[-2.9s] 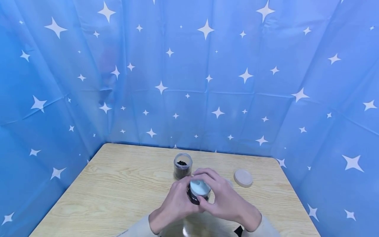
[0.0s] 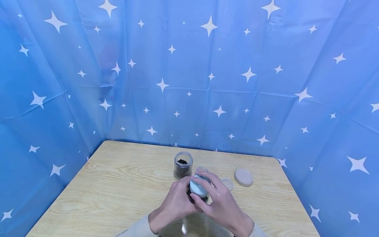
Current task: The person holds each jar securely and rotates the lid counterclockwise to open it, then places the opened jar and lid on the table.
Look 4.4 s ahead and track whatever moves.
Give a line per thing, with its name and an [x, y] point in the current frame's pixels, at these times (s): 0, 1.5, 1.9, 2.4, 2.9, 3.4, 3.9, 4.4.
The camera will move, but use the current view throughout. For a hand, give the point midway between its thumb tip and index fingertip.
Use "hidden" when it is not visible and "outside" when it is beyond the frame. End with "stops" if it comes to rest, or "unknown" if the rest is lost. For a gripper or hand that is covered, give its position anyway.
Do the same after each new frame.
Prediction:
right hand: [196, 187] [199, 190] [198, 187] [197, 188] [197, 188] [198, 189] [200, 195] [203, 197]

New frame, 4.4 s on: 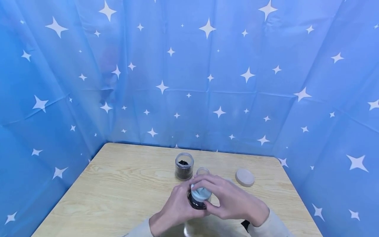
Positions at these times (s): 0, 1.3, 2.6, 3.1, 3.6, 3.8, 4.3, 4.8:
light blue jar lid: [201, 191] [202, 189] [206, 189] [208, 187] [214, 183] [220, 181] [233, 182] [245, 188]
right hand: [203, 197] [199, 190] [206, 193] [208, 192] [213, 186] [218, 182] [231, 180] [243, 188]

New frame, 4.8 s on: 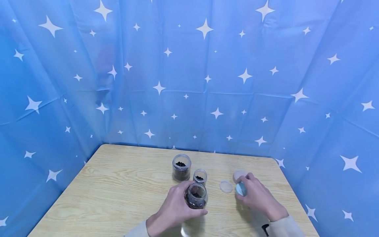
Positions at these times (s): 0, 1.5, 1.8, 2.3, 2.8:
glass jar with dark contents: [196, 197] [184, 190] [181, 188] [177, 187] [175, 187]
left hand: [208, 200] [194, 191] [190, 190] [186, 189] [184, 189]
right hand: [241, 189] [238, 188] [238, 187] [234, 186] [234, 183]

